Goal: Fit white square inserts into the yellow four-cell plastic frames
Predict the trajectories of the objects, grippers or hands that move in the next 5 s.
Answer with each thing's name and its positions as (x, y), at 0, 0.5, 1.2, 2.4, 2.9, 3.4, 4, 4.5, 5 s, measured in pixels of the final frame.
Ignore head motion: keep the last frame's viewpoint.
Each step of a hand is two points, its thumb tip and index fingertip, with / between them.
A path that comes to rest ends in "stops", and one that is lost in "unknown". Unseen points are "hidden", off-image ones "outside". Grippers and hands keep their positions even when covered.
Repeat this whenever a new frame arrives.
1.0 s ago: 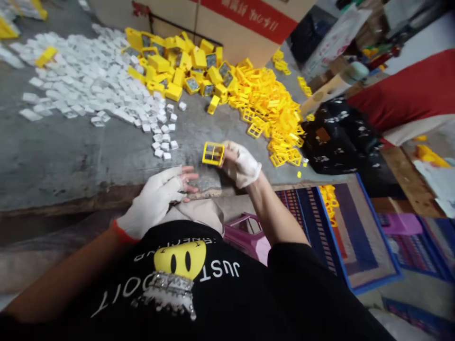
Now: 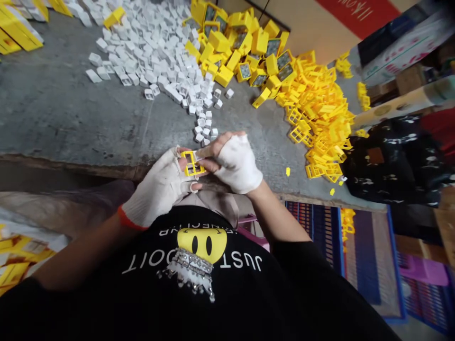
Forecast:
yellow four-cell frame: (193, 164) (180, 159) (184, 159) (164, 191) (189, 201) (175, 172) (186, 175) (178, 168) (193, 168)
yellow plastic box housing: (262, 98) (262, 98) (262, 98) (262, 98) (262, 98) (262, 98) (262, 98) (259, 99) (245, 140)
white square insert: (198, 157) (184, 156) hidden hidden hidden (176, 165) (188, 167) (180, 163) (196, 163)
white square insert: hidden (217, 104) (192, 156) (164, 187) (187, 200) (171, 169) (183, 173) (173, 165) (188, 163)
white square insert: hidden hidden hidden hidden hidden (204, 155) (191, 179) (183, 171) (197, 173)
left hand: (193, 156)/(188, 154) (182, 144)/(179, 152) (177, 144)/(188, 151) (172, 174)/(176, 173) (195, 192)/(201, 190) (173, 166)/(171, 159) (187, 178)/(179, 164) (178, 158)/(177, 159) (192, 158)/(187, 157)
right hand: (196, 159)/(196, 157) (222, 109)/(215, 100) (188, 160)/(185, 158) (159, 197)/(158, 193) (198, 196)/(184, 192) (197, 159)/(198, 156) (184, 186)/(187, 181) (257, 104)/(261, 84) (239, 134)/(241, 129)

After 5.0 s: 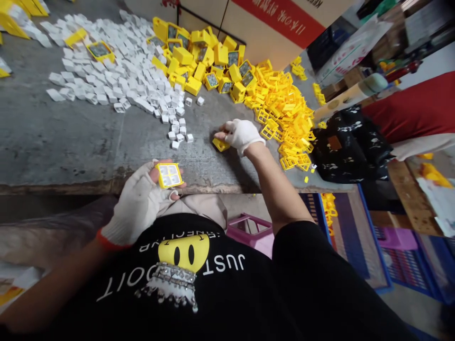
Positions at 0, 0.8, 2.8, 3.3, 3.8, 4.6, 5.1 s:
yellow four-cell frame: hidden hidden hidden hidden (258, 131) (146, 171) (167, 172)
yellow plastic box housing: (221, 143) (180, 173) hidden hidden hidden hidden hidden
white square insert: hidden hidden hidden hidden hidden (190, 142) (178, 174)
left hand: (167, 165)/(164, 165) (168, 163)/(172, 160) unknown
right hand: (215, 138)/(217, 133) (171, 200)/(167, 154) unknown

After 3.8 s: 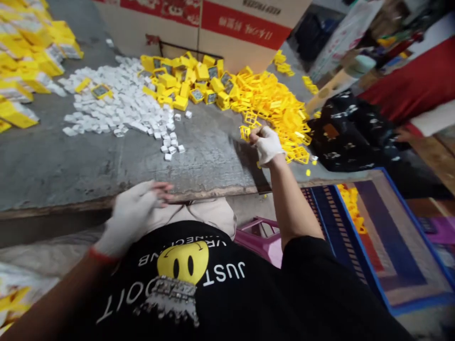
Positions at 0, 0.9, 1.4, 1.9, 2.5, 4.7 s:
yellow four-cell frame: (246, 134) (141, 185) (157, 183) (155, 186) (152, 190) (162, 191)
white square insert: hidden (180, 154) (166, 183) (158, 188) (150, 195) (160, 197)
left hand: (172, 186)/(171, 185) (136, 172)/(137, 180) (149, 174)/(156, 174) unknown
right hand: (242, 137)/(245, 138) (173, 160)/(172, 153) (163, 190)/(163, 187) (157, 198)/(149, 197) (162, 203)/(155, 194) (161, 184)/(173, 181)

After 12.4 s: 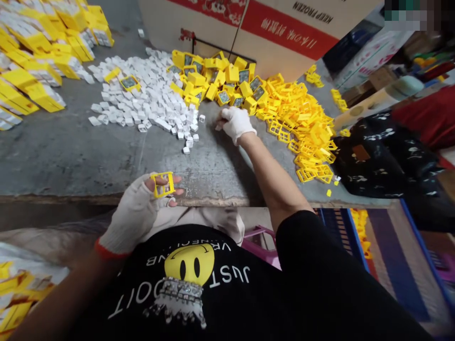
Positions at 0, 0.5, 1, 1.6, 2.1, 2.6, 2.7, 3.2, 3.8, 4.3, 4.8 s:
yellow four-cell frame: (163, 185) (175, 184) (175, 182) (182, 188) (186, 185) (176, 186) (174, 186) (175, 183) (170, 186) (169, 185) (162, 190)
white square insert: hidden hidden (218, 136) (219, 156) (217, 159) (187, 176) (178, 182) (175, 180) (171, 178) (170, 178) (163, 184)
white square insert: hidden hidden hidden hidden hidden hidden hidden (188, 183) (175, 192) (174, 191) (168, 192)
left hand: (171, 176)/(165, 184) (174, 173)/(173, 183) (168, 173)/(176, 179) (185, 180)/(184, 183) (182, 173)/(182, 178) unknown
right hand: (219, 124)/(214, 122) (221, 134)/(210, 131) (235, 140)/(223, 133) (222, 163)/(221, 164) (213, 164)/(213, 161) (200, 165)/(194, 161) (206, 146)/(201, 140) (187, 185)/(183, 177) (180, 194)/(168, 190) (177, 194)/(168, 194) (190, 152)/(184, 151)

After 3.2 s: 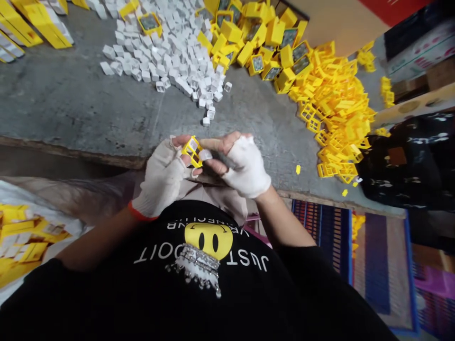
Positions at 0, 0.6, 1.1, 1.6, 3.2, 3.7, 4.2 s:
yellow four-cell frame: (193, 152) (187, 154) (186, 153) (176, 157) (177, 159) (189, 152) (183, 141)
white square insert: (192, 149) (189, 146) (188, 145) (179, 151) (182, 154) (192, 145) (187, 136)
white square insert: (205, 155) (189, 163) (189, 161) (182, 160) (172, 153) (186, 149) (179, 137)
white square insert: hidden hidden hidden (203, 119) (173, 164) (189, 159) (182, 146)
white square insert: hidden hidden hidden hidden hidden (196, 158) (189, 145)
left hand: (195, 154)/(186, 143) (191, 153)/(183, 144) (189, 152)/(181, 143) (173, 148)/(170, 147) (176, 148)/(178, 152) (192, 145)/(182, 143) (187, 128)/(179, 134)
right hand: (204, 157)/(199, 149) (195, 165)/(181, 159) (193, 164)/(182, 163) (208, 122)/(200, 121) (210, 114)/(201, 116) (188, 160)/(198, 158) (196, 137)/(198, 139)

